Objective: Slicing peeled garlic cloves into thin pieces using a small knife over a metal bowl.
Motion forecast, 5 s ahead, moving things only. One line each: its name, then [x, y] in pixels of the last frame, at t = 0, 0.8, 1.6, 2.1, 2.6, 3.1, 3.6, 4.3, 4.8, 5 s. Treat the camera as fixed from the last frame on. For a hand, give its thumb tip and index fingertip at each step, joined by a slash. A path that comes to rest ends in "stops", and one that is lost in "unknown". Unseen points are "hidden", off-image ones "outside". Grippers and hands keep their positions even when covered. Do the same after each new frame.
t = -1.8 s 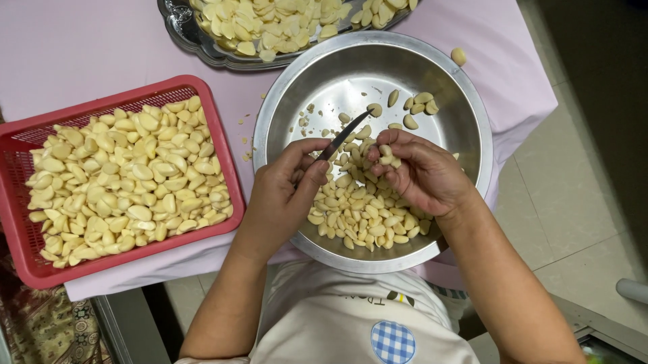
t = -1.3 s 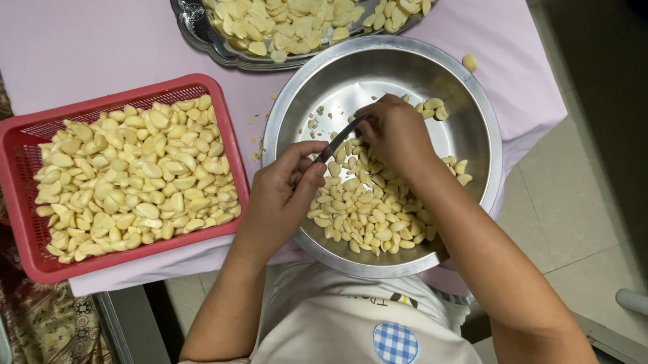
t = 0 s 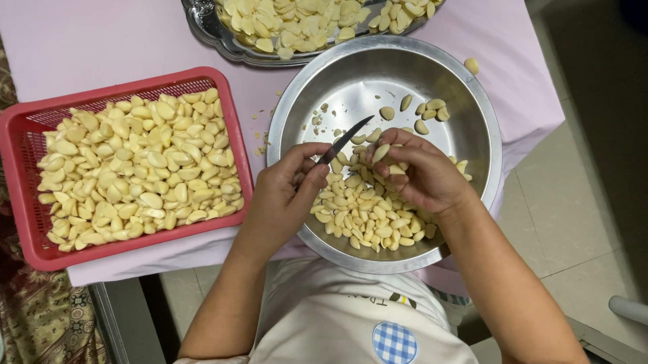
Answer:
small paring knife: [337, 146] [327, 147] [342, 157] [247, 147] [305, 151] [362, 191] [348, 173] [326, 157] stops
handful of peeled garlic cloves: [387, 159] [369, 146] [381, 153] hidden hidden hidden hidden hidden hidden hidden
handful of peeled garlic cloves: hidden hidden hidden hidden [346, 159] [387, 184] [385, 162] [375, 158] [373, 167] [373, 170]
left hand: [323, 168]/[330, 147] [314, 170]/[321, 148] [327, 178]/[335, 153] [242, 184]/[240, 150] [298, 177]/[299, 148] [353, 205]/[359, 178] [338, 194]/[340, 162] [315, 179]/[315, 148] stops
right hand: [388, 150]/[380, 144] [351, 153]/[348, 141] [381, 146]/[369, 137] [253, 98]/[235, 75] [352, 164]/[339, 151] [361, 181]/[366, 164] [371, 170]/[372, 153] [380, 151]/[358, 145] [343, 169]/[340, 162] [332, 185]/[333, 171]

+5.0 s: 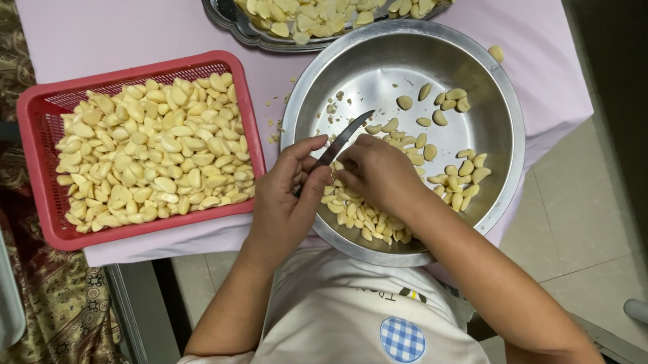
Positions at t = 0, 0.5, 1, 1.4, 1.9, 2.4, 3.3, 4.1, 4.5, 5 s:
small paring knife: [335, 147] [352, 160] [371, 179] [362, 163] [368, 168] [376, 177] [330, 140] [348, 141] [358, 143] [360, 138]
handful of peeled garlic cloves: [385, 163] [383, 172] [395, 179] [386, 165] [389, 170] [393, 172] hidden [366, 162] [372, 164] [381, 166]
left hand: [324, 168]/[324, 136] [339, 181]/[341, 152] [361, 191]/[370, 169] [349, 177]/[360, 156] [353, 180]/[369, 160] [362, 190]/[376, 162] [320, 156]/[330, 128] [356, 164]/[348, 124] [362, 165]/[356, 124] [358, 156]/[356, 121]
right hand: [342, 177]/[344, 162] [370, 182]/[360, 168] [377, 181]/[374, 160] [377, 168]/[373, 153] [380, 173]/[380, 159] [386, 169]/[381, 152] [333, 173]/[334, 165] [366, 152]/[362, 153] [367, 155]/[364, 157] [387, 153]/[375, 156]

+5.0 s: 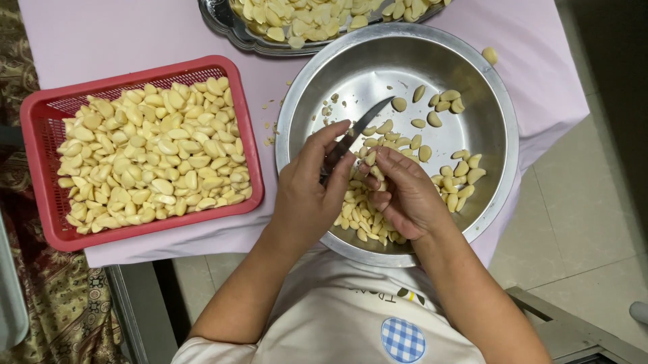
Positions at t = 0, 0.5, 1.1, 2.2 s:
small paring knife: [349, 139] [347, 132] [381, 176] [376, 170]
left hand: [348, 156]/[345, 122] [350, 156]/[343, 119] [372, 191]/[372, 155] [368, 183]/[376, 156]
right hand: [379, 153]/[368, 157] [384, 154]/[371, 156] [389, 146]/[383, 147] [390, 147]/[385, 147]

